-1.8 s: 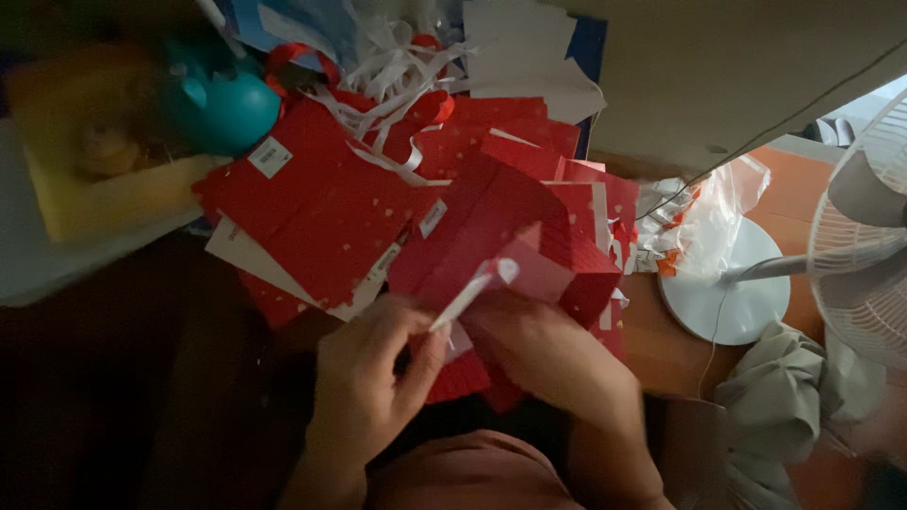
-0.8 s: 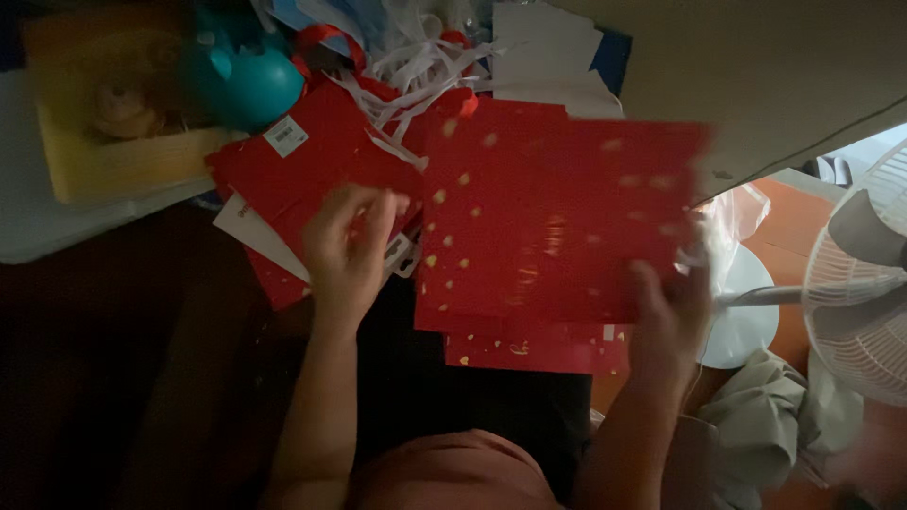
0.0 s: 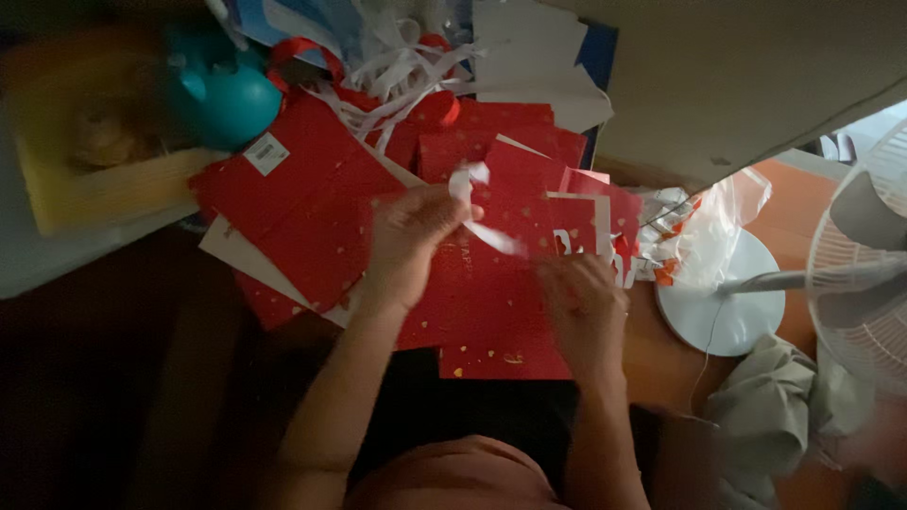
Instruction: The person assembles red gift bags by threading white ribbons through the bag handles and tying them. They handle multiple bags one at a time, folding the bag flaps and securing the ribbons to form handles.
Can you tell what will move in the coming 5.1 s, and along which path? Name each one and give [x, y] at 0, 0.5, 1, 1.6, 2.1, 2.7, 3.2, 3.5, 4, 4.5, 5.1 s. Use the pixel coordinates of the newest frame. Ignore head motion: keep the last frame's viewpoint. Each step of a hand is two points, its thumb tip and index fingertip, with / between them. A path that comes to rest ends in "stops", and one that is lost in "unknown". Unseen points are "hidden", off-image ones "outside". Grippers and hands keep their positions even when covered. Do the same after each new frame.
red gift bag with gold hearts: [465, 269] [465, 269] [465, 269] [456, 263] [449, 236] [442, 210] [448, 208] [448, 211] [446, 215] stops
white ribbon: [475, 224] [489, 249] [528, 254] [615, 305] [615, 305] [580, 290] [572, 296] [584, 301] [591, 304] [528, 259] [487, 258]
left hand: [457, 207]/[465, 203] [475, 248]/[479, 242] [452, 246]/[463, 233] [574, 300]/[547, 222] [513, 297]/[507, 249] [471, 284]/[470, 261] [470, 276]/[468, 272] [475, 285]/[477, 261] [483, 271]/[480, 264] [483, 273]/[475, 237] [491, 276]/[485, 239]
right hand: [544, 271]/[545, 259] [537, 295]/[538, 267] [642, 268]/[650, 262] [662, 286]/[693, 263] [544, 265]/[553, 260] [515, 272]/[520, 270] [509, 274]/[514, 271] [499, 269]/[502, 262] [508, 279]/[511, 268] stops

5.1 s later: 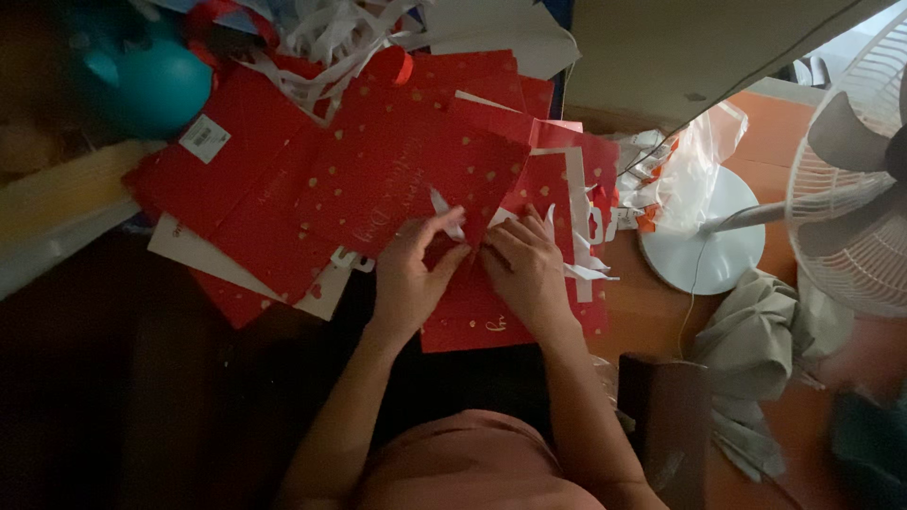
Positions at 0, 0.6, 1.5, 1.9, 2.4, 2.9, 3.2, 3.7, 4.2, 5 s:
red gift bag with gold hearts: [411, 191] [414, 192] [422, 187] [439, 250] [431, 256] [432, 255] [431, 255] [430, 256] [425, 257] [424, 261]
white ribbon: [456, 227] [432, 214] [407, 264] [394, 285] [445, 302] [447, 304] [446, 305] [443, 306] [441, 306] [442, 277]
left hand: [466, 245]/[454, 206] [447, 230]/[440, 204] [324, 239]/[326, 207] [340, 215]/[344, 200] [473, 227]/[482, 222] [474, 231]/[482, 230] [475, 235]/[481, 232] [474, 218]/[479, 213] stops
right hand: [486, 250]/[485, 239] [487, 248]/[485, 237] [495, 246]/[510, 238] [521, 278]/[532, 266] [517, 282]/[531, 271] [518, 285]/[526, 267] [517, 285]/[525, 269] [534, 261]/[530, 238] [522, 245]/[518, 227] [534, 236]/[533, 220]

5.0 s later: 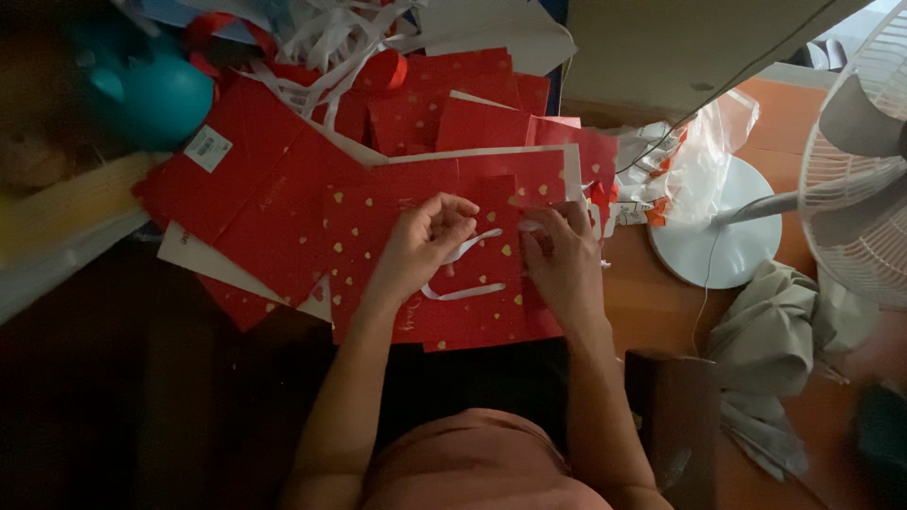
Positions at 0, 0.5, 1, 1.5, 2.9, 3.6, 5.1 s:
red gift bag with gold hearts: [422, 261] [423, 264] [423, 264] [423, 264] [431, 262] [434, 262] [323, 205]
white ribbon: [439, 276] [452, 263] [467, 259] [482, 258] [533, 236] [515, 265] hidden
left hand: [471, 222]/[474, 217] [463, 215]/[473, 217] [462, 219]/[473, 213] [466, 225]/[475, 220] [479, 288]/[472, 234] [489, 268]/[483, 218] [309, 245]/[320, 239]
right hand: [533, 233]/[531, 217] [539, 229]/[540, 202] [551, 221]/[560, 194] [568, 216]/[564, 215] [506, 268]/[491, 249] [579, 247]/[581, 202] [456, 249]/[452, 224]

